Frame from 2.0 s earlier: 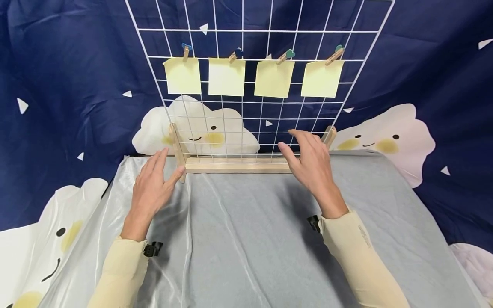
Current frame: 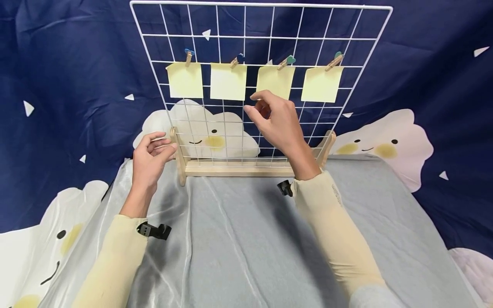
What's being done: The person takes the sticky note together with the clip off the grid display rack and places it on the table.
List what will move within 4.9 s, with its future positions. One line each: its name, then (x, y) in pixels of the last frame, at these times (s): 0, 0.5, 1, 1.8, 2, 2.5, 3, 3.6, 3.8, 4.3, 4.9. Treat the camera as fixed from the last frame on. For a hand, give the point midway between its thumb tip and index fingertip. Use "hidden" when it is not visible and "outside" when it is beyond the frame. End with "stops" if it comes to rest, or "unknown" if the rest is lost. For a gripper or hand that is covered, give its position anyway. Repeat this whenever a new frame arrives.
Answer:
yellow sticky note: (186, 80) (186, 80) (186, 80) (186, 80) (186, 80) (186, 80) (186, 80) (184, 81) (184, 80) (182, 84) (182, 90)
wooden clip with light blue heart: (189, 57) (189, 57) (189, 57) (189, 57) (189, 57) (189, 57) (189, 54) (189, 56) (189, 55) (193, 55) (208, 66)
left hand: (177, 140) (178, 128) (180, 114) (181, 99) (180, 96) (179, 95) (179, 95) (178, 96) (178, 96) (176, 99) (176, 105)
right hand: (254, 103) (241, 93) (230, 83) (215, 70) (209, 67) (196, 54) (195, 53) (196, 54) (196, 52) (201, 54) (217, 65)

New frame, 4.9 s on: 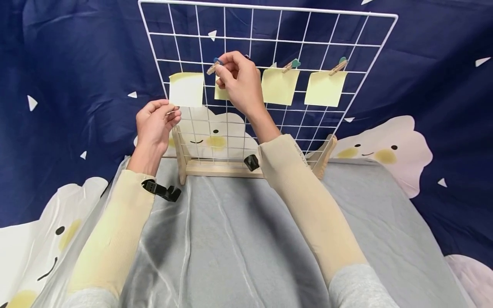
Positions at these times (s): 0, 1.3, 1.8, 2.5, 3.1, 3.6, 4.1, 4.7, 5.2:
yellow sticky note: (186, 90) (190, 113) (188, 119) (185, 130) (182, 138) (180, 144) (176, 152) (174, 161) (169, 168)
wooden clip with light blue heart: (213, 67) (254, 98) (272, 110) (293, 123) (312, 132) (319, 137) (320, 148) (324, 158) (326, 166)
left hand: (179, 104) (181, 126) (179, 134) (176, 144) (174, 151) (172, 156) (169, 164) (166, 173) (163, 181)
right hand: (223, 66) (264, 96) (283, 108) (304, 122) (322, 132) (329, 137) (330, 148) (334, 157) (335, 165)

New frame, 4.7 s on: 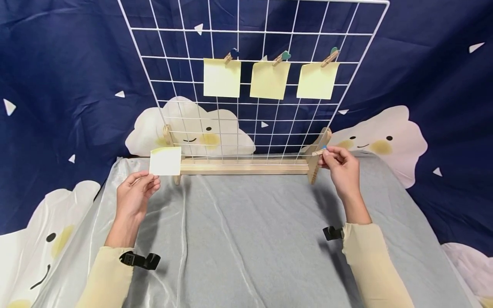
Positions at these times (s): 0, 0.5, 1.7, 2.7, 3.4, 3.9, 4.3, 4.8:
yellow sticky note: (166, 161) (162, 169) (161, 189) (161, 194) (162, 196) (160, 197) (165, 198) (165, 198)
wooden clip with light blue heart: (319, 151) (321, 160) (318, 181) (320, 188) stops
left hand: (159, 174) (156, 182) (153, 198) (154, 201) (153, 203) (152, 203) (151, 200) (155, 195)
right hand: (329, 150) (330, 159) (328, 180) (328, 186) (330, 188) (330, 187) (331, 182) (327, 171)

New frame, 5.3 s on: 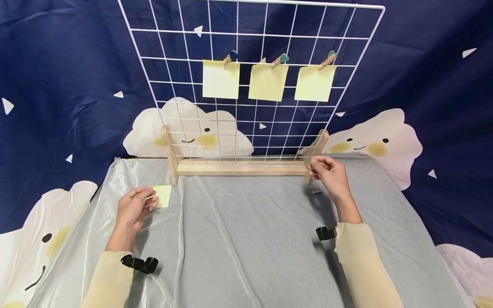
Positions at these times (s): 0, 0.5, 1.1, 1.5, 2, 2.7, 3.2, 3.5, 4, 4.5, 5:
left hand: (159, 189) (167, 180) (173, 171) (182, 161) (189, 153) (195, 143) (199, 135) (201, 131) (206, 122) (211, 110) (212, 100)
right hand: (315, 160) (308, 147) (297, 132) (289, 123) (285, 114) (280, 103) (275, 93) (271, 90) (264, 82) (253, 72) (244, 62)

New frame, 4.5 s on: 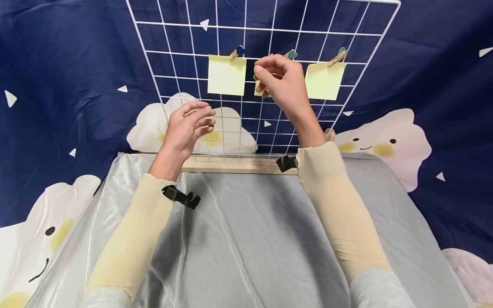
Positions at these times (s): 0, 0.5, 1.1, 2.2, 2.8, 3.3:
left hand: (216, 107) (217, 96) (218, 91) stops
right hand: (260, 69) (251, 58) (249, 52) (243, 49) stops

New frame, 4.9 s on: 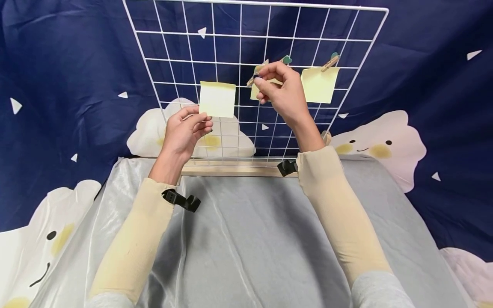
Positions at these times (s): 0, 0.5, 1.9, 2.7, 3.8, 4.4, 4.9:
yellow sticky note: (217, 99) (215, 108) (205, 131) (201, 139) (196, 151) (195, 158) (194, 165)
wooden clip with navy heart: (253, 80) (263, 86) (295, 114) (301, 129) (309, 150) (314, 156) (316, 167)
left hand: (210, 113) (208, 120) (198, 143) (195, 152) (191, 163) (190, 170) (191, 176)
right hand: (262, 78) (272, 85) (304, 114) (311, 130) (319, 147) (323, 154) (326, 164)

